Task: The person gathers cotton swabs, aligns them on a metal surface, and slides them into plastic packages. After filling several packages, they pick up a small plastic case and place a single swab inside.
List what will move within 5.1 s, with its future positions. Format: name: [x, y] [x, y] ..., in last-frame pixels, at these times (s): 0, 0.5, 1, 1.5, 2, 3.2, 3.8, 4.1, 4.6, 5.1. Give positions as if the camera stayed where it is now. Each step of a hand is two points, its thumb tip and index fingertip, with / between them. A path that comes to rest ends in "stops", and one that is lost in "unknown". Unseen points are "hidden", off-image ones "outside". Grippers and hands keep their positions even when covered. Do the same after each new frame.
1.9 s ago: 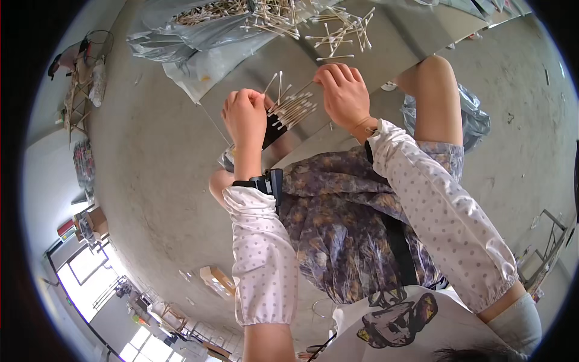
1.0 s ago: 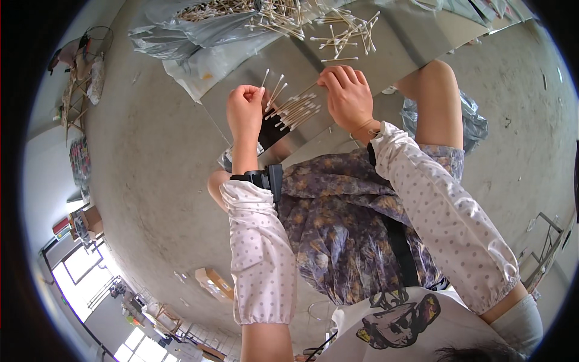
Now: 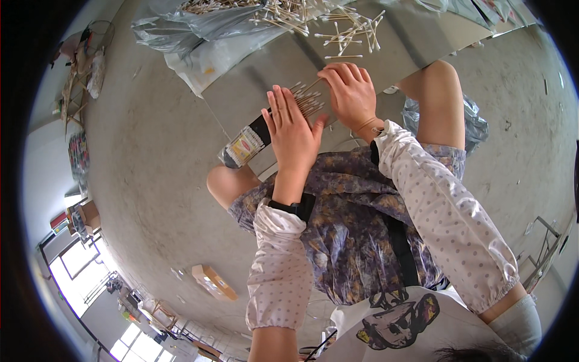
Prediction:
row of cotton swabs: [306, 101] [309, 94] [313, 87] [313, 87] [304, 94] [305, 99] stops
cotton swab: [311, 85] [325, 83] [339, 99] [327, 106] hidden hidden hidden hidden hidden hidden
right hand: [331, 84]/[324, 74] [344, 76]/[342, 75] [360, 89]/[356, 88] [348, 110]/[344, 107] [320, 78]/[328, 60] [342, 56]/[319, 55] [430, 200]/[429, 202] [450, 300]/[456, 296] [446, 294]/[453, 289] [444, 295]/[452, 288]

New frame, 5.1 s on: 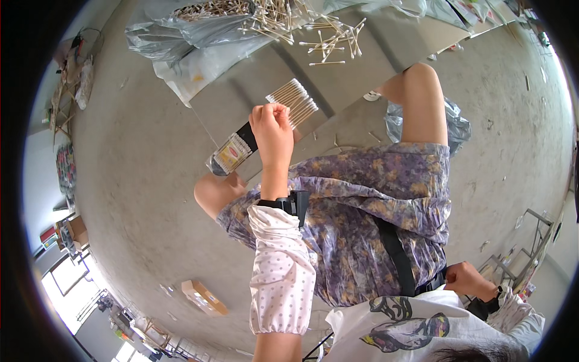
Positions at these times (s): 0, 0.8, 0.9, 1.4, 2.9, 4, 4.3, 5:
cotton swab: hidden [393, 183] [433, 160] hidden hidden hidden hidden hidden
cotton swab: hidden hidden hidden hidden [272, 122] [345, 213] [345, 212] [353, 203]
left hand: [287, 110]/[282, 111] [371, 195]/[368, 189] [342, 163]/[337, 153] [277, 112]/[272, 105] [269, 140]/[270, 134] [336, 227]/[335, 219] [337, 226]/[336, 221] [339, 221]/[341, 212]
right hand: [441, 291]/[448, 284] [396, 181]/[379, 185] [438, 155]/[420, 159] [451, 136]/[444, 126] [401, 140]/[395, 138] [346, 211]/[340, 208] [346, 209]/[340, 205] [353, 197]/[348, 193]

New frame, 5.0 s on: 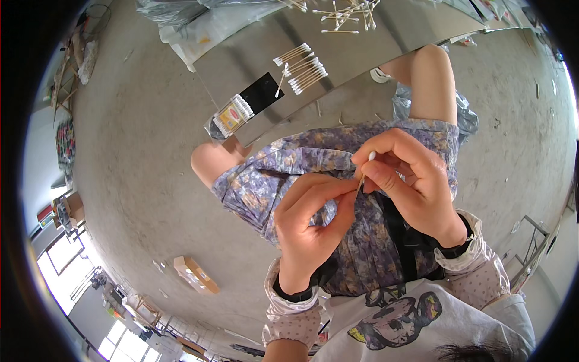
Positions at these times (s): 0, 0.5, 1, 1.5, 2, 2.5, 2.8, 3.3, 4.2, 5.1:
cotton swab: [365, 173] [358, 182] [369, 169] [360, 178] [363, 167] [361, 165] [361, 165] [363, 164] [373, 159] [311, 98]
left hand: [346, 194]/[350, 183] [343, 194]/[342, 191] [329, 183]/[328, 179] [344, 193]/[347, 185] [342, 186]/[341, 180] [339, 185]/[344, 173] [344, 186]/[346, 177] [341, 184]/[342, 181] [322, 173]/[322, 168] [275, 94]/[271, 99]
right hand: [366, 165]/[361, 160] [358, 173]/[356, 166] [373, 154]/[364, 148] [363, 173]/[357, 165] [366, 166]/[360, 158] [363, 158]/[357, 150] [362, 162]/[359, 152] [364, 160]/[361, 152] [378, 146]/[372, 139] [322, 94]/[321, 87]

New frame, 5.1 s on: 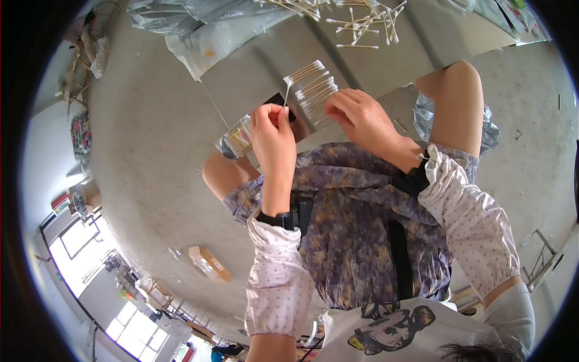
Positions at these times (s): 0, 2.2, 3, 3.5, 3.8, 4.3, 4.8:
left hand: [287, 110]/[283, 115] [349, 100]/[309, 69] unknown
right hand: [335, 113]/[334, 107] [347, 84]/[346, 89] [349, 80]/[344, 83] [350, 78]/[340, 77] [349, 81]/[341, 80] [350, 80]/[339, 76] [349, 80]/[335, 72]

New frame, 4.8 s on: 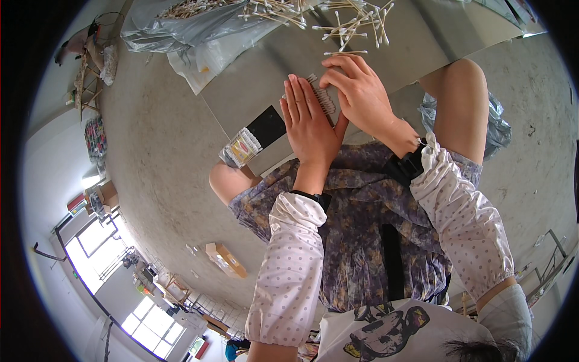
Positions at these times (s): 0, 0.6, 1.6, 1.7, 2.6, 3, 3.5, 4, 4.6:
row of cotton swabs: hidden [317, 98] [312, 109] [313, 107] [300, 114] [298, 115] [296, 114] [293, 115] [288, 116]
right hand: [342, 87]/[326, 80] [336, 86]/[325, 80] [338, 62]/[340, 53] [357, 67]/[349, 59] [290, 84]/[281, 64] [294, 88]/[279, 68] [291, 90]/[276, 69] [290, 90]/[271, 71] [290, 92]/[267, 72]

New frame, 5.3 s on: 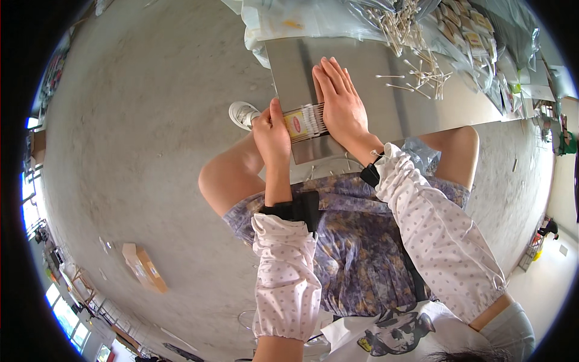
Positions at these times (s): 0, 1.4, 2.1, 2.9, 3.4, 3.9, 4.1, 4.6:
cotton swab: hidden hidden hidden hidden hidden [412, 73] [410, 72] [459, 106]
left hand: [274, 101]/[281, 114] [367, 92]/[370, 75] [377, 69]/[379, 64] [386, 80]/[381, 76] [379, 76]/[375, 71] [383, 78]/[375, 76] [381, 73]/[374, 70] [394, 84]/[394, 74]
right hand: [329, 92]/[318, 66] [419, 98]/[433, 76] [419, 99]/[420, 86] [401, 102]/[399, 104] [406, 90]/[401, 91] [419, 79]/[411, 84] [418, 79]/[408, 80] [467, 103]/[459, 101]

